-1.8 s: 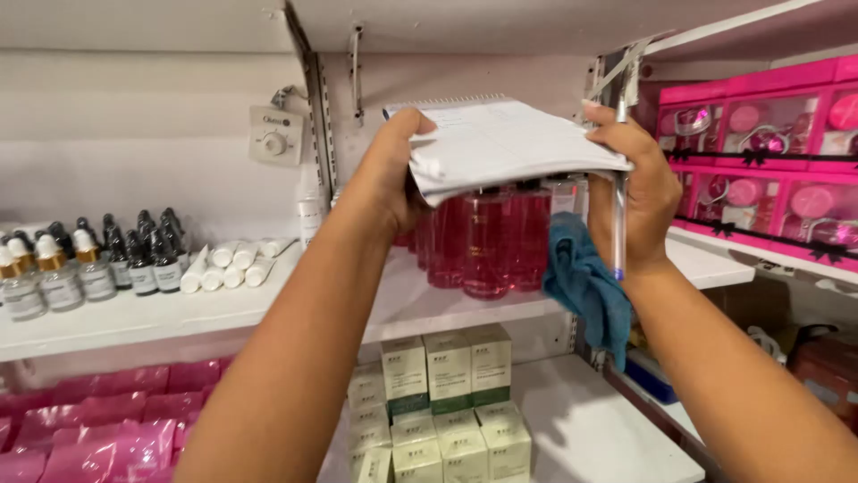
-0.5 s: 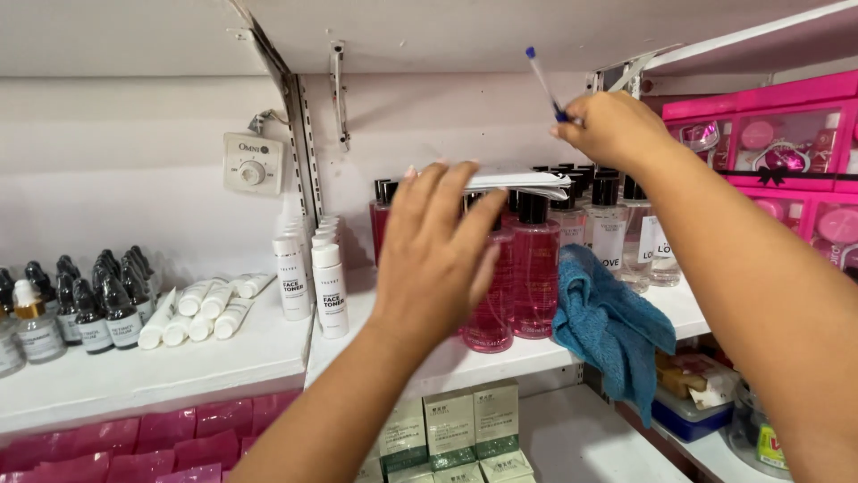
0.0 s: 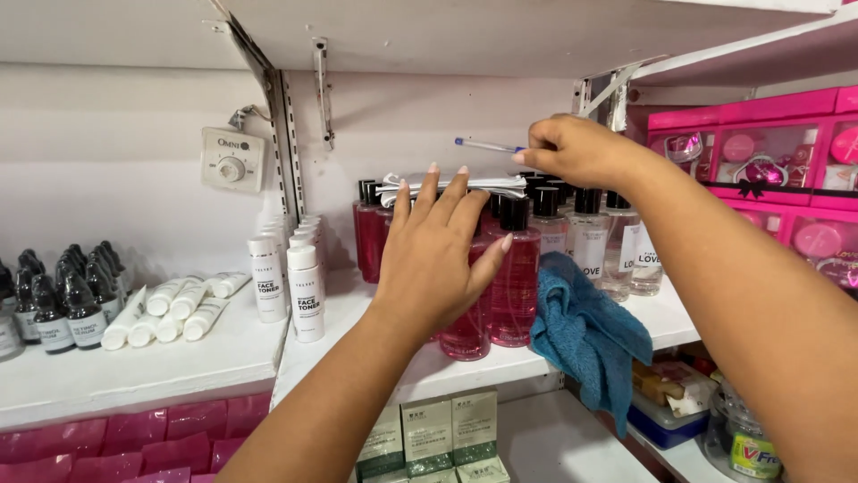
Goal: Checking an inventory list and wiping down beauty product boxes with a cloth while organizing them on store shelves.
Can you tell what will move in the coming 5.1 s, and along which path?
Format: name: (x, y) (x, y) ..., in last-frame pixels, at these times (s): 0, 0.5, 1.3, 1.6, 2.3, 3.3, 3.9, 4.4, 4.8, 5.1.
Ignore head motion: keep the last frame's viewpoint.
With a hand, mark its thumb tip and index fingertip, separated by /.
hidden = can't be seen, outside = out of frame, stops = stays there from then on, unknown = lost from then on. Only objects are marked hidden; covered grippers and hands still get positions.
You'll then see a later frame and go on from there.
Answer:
blue-capped pen: (493, 146) (464, 174) (465, 173) (465, 173) (465, 173) hidden hidden hidden hidden hidden
blue cloth: (587, 333) (587, 333) (587, 333) (587, 333) (721, 351) outside outside outside outside hidden
left hand: (504, 242)/(479, 190) (454, 234)/(425, 175) (485, 264)/(447, 197) (515, 308)/(491, 232) (725, 401)/(750, 314) outside outside outside outside outside
right hand: (514, 160)/(547, 163) (465, 169)/(488, 172) (551, 167)/(520, 143) (592, 238)/(612, 218) (721, 359)/(736, 320) outside outside outside outside outside

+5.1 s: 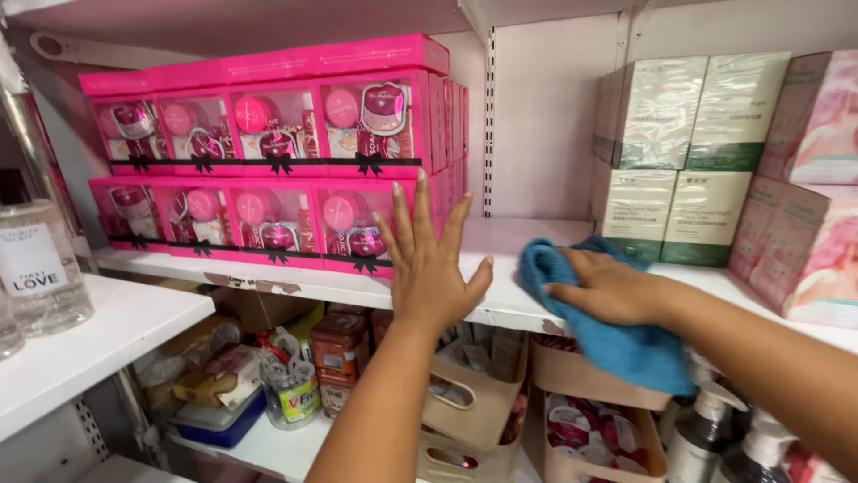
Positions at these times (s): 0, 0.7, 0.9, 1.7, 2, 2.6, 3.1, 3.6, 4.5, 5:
blue cloth: (610, 319) (558, 320) (529, 325) (585, 348) (539, 304) (523, 237) (518, 254) (614, 346) (673, 257) (671, 262)
cream and green collagen box: (657, 114) (657, 114) (657, 114) (657, 114) (657, 114) (657, 114) (657, 114) (657, 114) (631, 110) (612, 110)
left hand: (489, 259)/(465, 190) (488, 277)/(472, 206) (475, 268)/(462, 206) (467, 276)/(458, 216) (455, 261)/(460, 209) (466, 259)/(454, 202) (473, 261)/(463, 201) (535, 296)/(549, 241) (633, 151)/(580, 154) (607, 147)/(567, 147)
right hand: (551, 289)/(559, 249) (512, 300)/(512, 259) (492, 307)/(491, 273) (566, 322)/(550, 278) (486, 278)/(491, 251) (482, 230)/(501, 211) (474, 250)/(486, 223) (575, 329)/(554, 284) (704, 220)/(742, 175) (696, 222)/(730, 185)

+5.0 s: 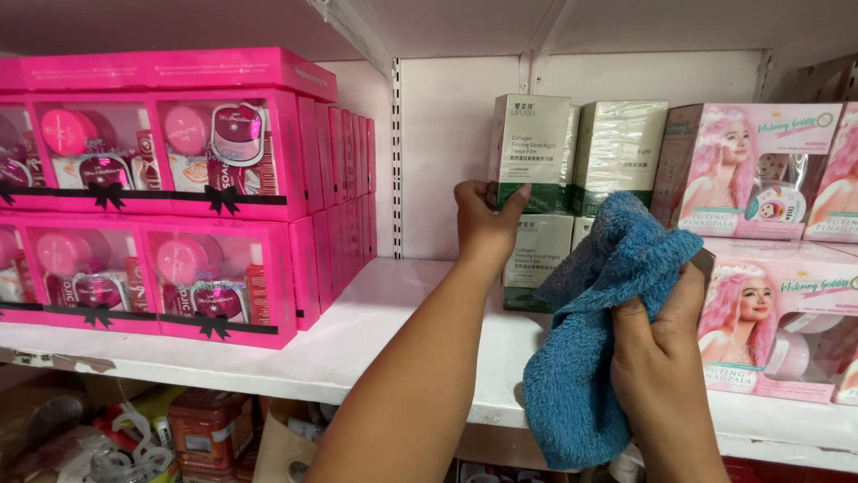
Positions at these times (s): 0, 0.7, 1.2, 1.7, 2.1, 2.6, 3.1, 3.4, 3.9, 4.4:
blue cloth: (601, 322) (464, 343) (443, 324) (467, 262) (486, 241) (471, 291) (454, 308) (390, 319) (446, 277) (465, 266)
cream and green collagen box: (532, 152) (421, 294) (406, 331) (419, 275) (435, 285) (393, 268) (384, 283) (355, 292) (401, 287) (401, 282)
left hand: (528, 189)/(489, 188) (452, 328)/(407, 261) (446, 355)/(430, 279) (443, 328)/(380, 237) (440, 305)/(404, 267) (388, 276)/(378, 248) (373, 273)/(394, 270) (379, 275)/(409, 267) (404, 278)/(403, 258) (451, 298)/(357, 235)
right hand: (622, 278)/(652, 237) (449, 269)/(452, 205) (397, 289)/(386, 236) (450, 215)/(452, 189) (482, 206)/(479, 184) (441, 239)/(441, 209) (409, 321)/(425, 217) (371, 328)/(371, 215) (417, 243)/(417, 211) (433, 228)/(426, 231)

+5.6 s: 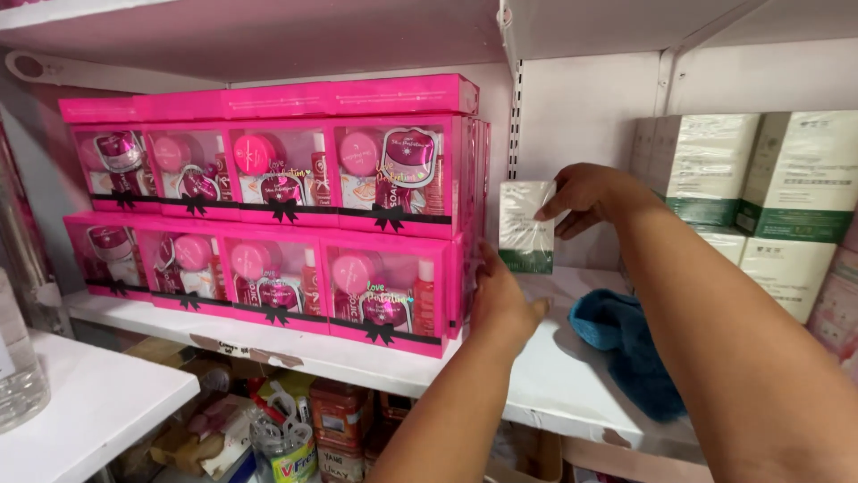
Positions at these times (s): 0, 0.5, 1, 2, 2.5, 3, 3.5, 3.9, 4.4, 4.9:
blue cloth: (627, 346) (627, 346) (627, 346) (660, 367) (794, 327) (706, 290) (634, 305) (617, 299) (574, 299) (558, 270)
cream and green collagen box: (527, 227) (498, 235) (507, 237) (493, 222) stops
cream and green collagen box: (721, 250) (721, 250) (721, 250) (721, 250) (681, 300) (664, 331) (623, 365) (576, 334) (523, 308) (520, 309)
left hand: (549, 305)/(473, 239) (518, 329)/(495, 272) (523, 332)/(502, 276) (538, 297)/(534, 239) (680, 234)/(643, 212) (685, 285)/(644, 241) (642, 306)/(595, 237) (592, 332)/(548, 255) (545, 317)/(509, 239) (545, 337)/(512, 245)
right hand: (536, 220)/(539, 204) (508, 237)/(527, 219) (509, 253)/(541, 242) (623, 346)/(594, 300) (781, 271)/(744, 228) (712, 272)/(722, 230) (634, 319)/(611, 274) (613, 281)/(586, 248) (554, 229)/(554, 214) (554, 270)/(584, 208)

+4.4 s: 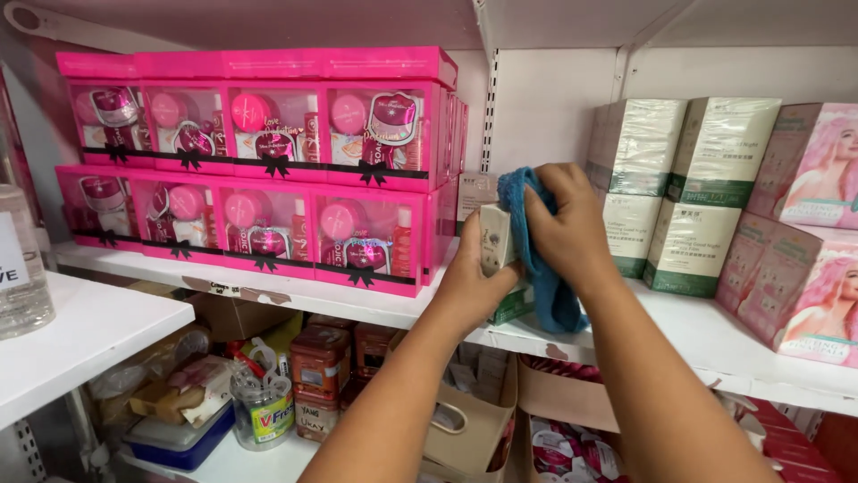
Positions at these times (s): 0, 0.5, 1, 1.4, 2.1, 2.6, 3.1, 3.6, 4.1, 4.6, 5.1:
blue cloth: (543, 255) (529, 230) (498, 249) (519, 272) (487, 313) (469, 381) (481, 350) (622, 296) (611, 295) stops
cream and green collagen box: (500, 262) (497, 261) (471, 228) (469, 258) (397, 291) (390, 300) (419, 281) (482, 243) (527, 193) (533, 212) (529, 214)
left hand: (518, 269)/(491, 203) (517, 283)/(493, 207) (483, 231)/(475, 209) (489, 268)/(455, 215) (445, 322)/(384, 291) (371, 312)/(367, 287) (398, 280)/(378, 257) (461, 231)/(443, 198) (516, 199)/(488, 162) (510, 280)/(497, 237) (511, 286)/(501, 247)
right hand: (528, 193)/(530, 181) (527, 229)/(553, 174) (494, 273)/(497, 217) (519, 299)/(535, 241) (480, 323)/(505, 258) (446, 327)/(470, 273) (487, 272)/(461, 252) (595, 226)/(589, 194) (532, 185)/(543, 181) (539, 208)/(548, 206) (530, 208)/(547, 194)

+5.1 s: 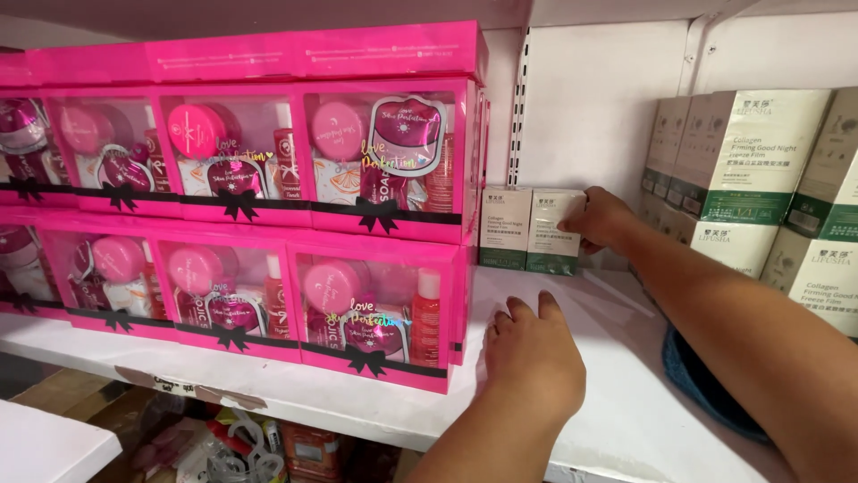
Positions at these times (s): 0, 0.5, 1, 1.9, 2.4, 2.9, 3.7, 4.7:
blue cloth: (704, 382) (704, 382) (704, 382) outside outside outside (767, 344) (647, 345)
cream and green collagen box: (555, 232) (558, 234) (577, 224) (577, 224) (577, 224) (577, 224) (577, 224) hidden
cream and green collagen box: (831, 164) (831, 164) (831, 164) (831, 164) outside (835, 120) (676, 299) outside
left hand: (553, 348)/(534, 290) (557, 344)/(530, 285) (573, 348)/(539, 277) (815, 261)/(801, 210) (827, 180)/(784, 163) (761, 161)/(741, 164) (695, 353)/(605, 284) outside/(495, 381)
right hand: (557, 226)/(574, 205) (569, 232)/(616, 198) (558, 311)/(577, 253) outside outside outside (817, 368)/(821, 297) (665, 351)/(639, 264)

